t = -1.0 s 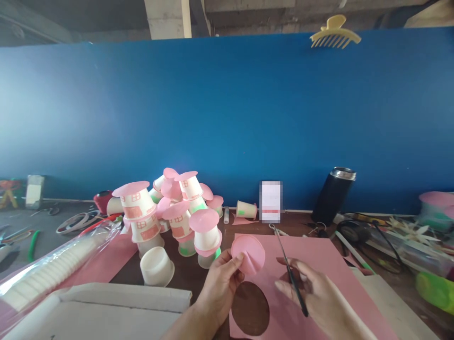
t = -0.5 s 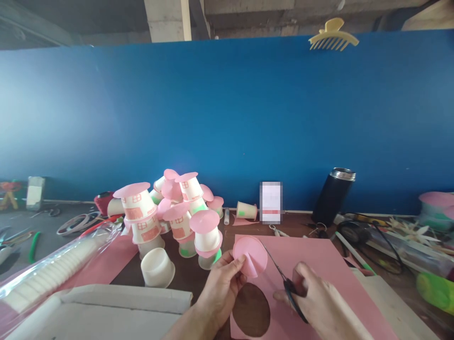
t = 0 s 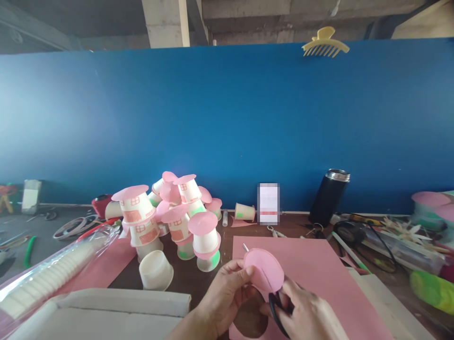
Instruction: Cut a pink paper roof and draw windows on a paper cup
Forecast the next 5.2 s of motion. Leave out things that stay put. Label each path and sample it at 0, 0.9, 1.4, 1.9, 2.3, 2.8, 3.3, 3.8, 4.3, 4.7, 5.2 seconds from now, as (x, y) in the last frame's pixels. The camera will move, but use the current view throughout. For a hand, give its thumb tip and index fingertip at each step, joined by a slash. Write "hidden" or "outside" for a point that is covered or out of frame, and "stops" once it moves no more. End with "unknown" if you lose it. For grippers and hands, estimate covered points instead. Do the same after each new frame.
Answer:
pink paper circle: (263, 270) (263, 274) (264, 271) (255, 261) (257, 271) (262, 278) (260, 303) stops
black-handled scissors: (273, 297) (264, 302) (265, 295) (277, 263) stops
left hand: (252, 266)/(250, 272) (254, 269)/(259, 264) (253, 267)/(259, 270) (246, 260)/(253, 263) (248, 262)/(250, 272) (258, 275)/(257, 269) (244, 294)/(249, 269) (256, 315)/(265, 301) (254, 296)/(260, 301) (258, 293)/(255, 304) (263, 295)/(255, 305)
right hand: (277, 296)/(284, 305) (279, 305)/(272, 301) (279, 295)/(281, 294) (299, 266)/(299, 279) (295, 267)/(289, 268) (275, 280)/(273, 278) (275, 301)/(268, 281) (270, 292)/(265, 280) (295, 258)/(287, 257) (285, 260)/(275, 259) (288, 229)/(286, 229)

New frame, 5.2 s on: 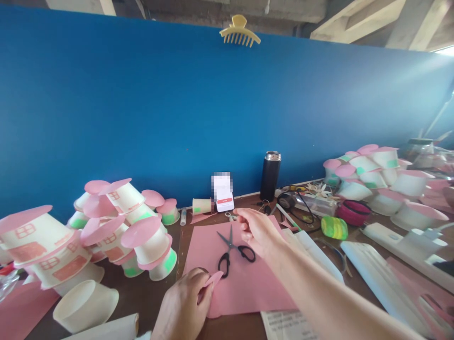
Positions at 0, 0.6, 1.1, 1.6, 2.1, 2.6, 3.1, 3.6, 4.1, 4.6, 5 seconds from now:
pink and blue glue stick: hidden hidden (256, 217) (256, 217) (257, 217) (262, 185) (231, 258) (230, 262) (236, 262) (229, 281) (226, 286)
left hand: (216, 279)/(210, 291) (215, 279)/(210, 291) (213, 283)/(220, 282) (213, 283)/(216, 291) (213, 283)/(215, 294) (213, 276)/(203, 299) (211, 275)/(196, 296) (208, 282)/(204, 294) (206, 280)/(205, 291) (208, 273)/(206, 290) (208, 274)/(203, 292)
right hand: (234, 212)/(233, 212) (293, 219)/(298, 220) (275, 233)/(272, 219) (269, 216)/(272, 218) (259, 215)/(261, 211) (259, 188)/(261, 187) (227, 254)/(225, 244) (229, 259)/(228, 262) (239, 257)/(236, 259) (222, 282)/(224, 278) (216, 289)/(220, 290)

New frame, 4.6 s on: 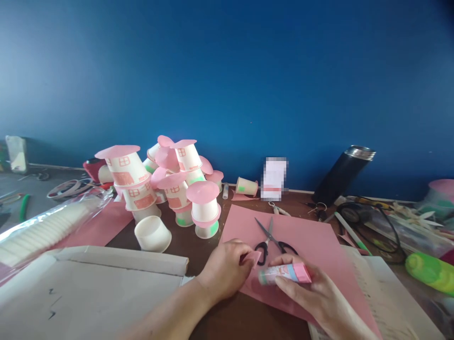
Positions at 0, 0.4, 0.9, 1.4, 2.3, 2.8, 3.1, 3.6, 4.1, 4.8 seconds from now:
pink and blue glue stick: (285, 274) (281, 277) (281, 282) (281, 284) (290, 279) (283, 279) (282, 279) (281, 281) (289, 276) (283, 267)
left hand: (254, 254)/(249, 268) (254, 255)/(246, 269) (255, 255)/(250, 269) (252, 258)/(248, 270) (246, 266)/(255, 264) (251, 263)/(248, 270) (255, 260)/(246, 270) (257, 262)/(249, 271) (251, 261)/(249, 270) (254, 260)/(246, 272)
right hand: (276, 271)/(272, 267) (268, 275)/(267, 276) (271, 282)/(268, 278) (272, 285)/(267, 281) (280, 275)/(279, 276) (274, 279)/(270, 274) (271, 278)/(266, 272) (271, 282)/(267, 278) (281, 273)/(277, 272) (276, 269)/(277, 261)

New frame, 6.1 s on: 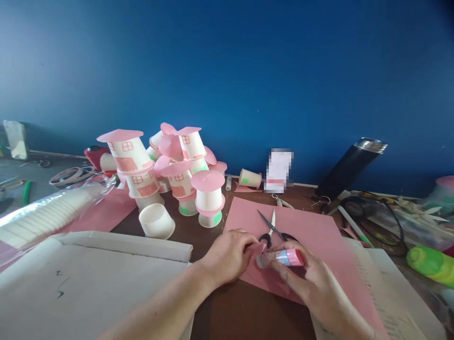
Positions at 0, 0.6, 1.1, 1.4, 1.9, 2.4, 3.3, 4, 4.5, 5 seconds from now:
pink and blue glue stick: (281, 258) (287, 259) (280, 261) (287, 258) (282, 261) (287, 256) (281, 260) (288, 256) (306, 244) (284, 256)
right hand: (277, 258)/(276, 255) (280, 259)/(282, 257) (273, 262)/(275, 259) (280, 256)/(281, 252) (274, 261)/(277, 261) (279, 254)/(280, 252) (274, 262)/(275, 258) (281, 253)/(282, 250) (304, 238)/(300, 246) (276, 258)/(280, 260)

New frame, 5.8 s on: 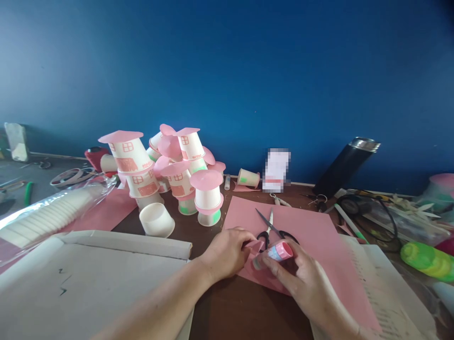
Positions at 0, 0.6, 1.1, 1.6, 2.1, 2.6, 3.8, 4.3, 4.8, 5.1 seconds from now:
pink and blue glue stick: (275, 254) (279, 250) (275, 252) (272, 251) (275, 252) (286, 248) (342, 228) (336, 230) stops
right hand: (266, 256)/(273, 257) (273, 248)/(276, 253) (268, 251)/(274, 253) (265, 254)/(270, 245) (270, 249)/(275, 250) (282, 244)/(282, 244) (334, 225)/(341, 227) (332, 229)/(341, 221) (330, 231)/(334, 222) (336, 230)/(337, 221)

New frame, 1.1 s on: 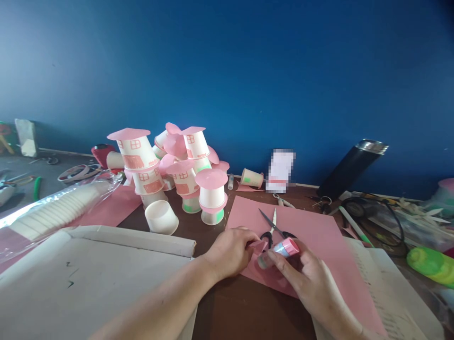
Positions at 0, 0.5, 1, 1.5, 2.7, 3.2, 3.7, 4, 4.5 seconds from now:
pink and blue glue stick: (279, 252) (276, 252) (279, 252) (291, 249) (347, 230) (341, 233) (339, 231) (342, 230) (303, 242)
left hand: (257, 245)/(262, 250) (255, 245)/(263, 249) (256, 245)/(262, 250) (256, 245)/(261, 251) (259, 248)/(264, 252) (264, 243)/(265, 248) (263, 244)/(265, 250) (262, 245)/(264, 250) (251, 248)/(251, 257)
right hand: (272, 251)/(278, 253) (269, 255)/(273, 246) (274, 249)/(279, 251) (286, 245)/(286, 244) (339, 227)/(346, 229) (337, 231)/(346, 223) (334, 233)/(339, 225) (341, 232)/(342, 224) (312, 246)/(305, 239)

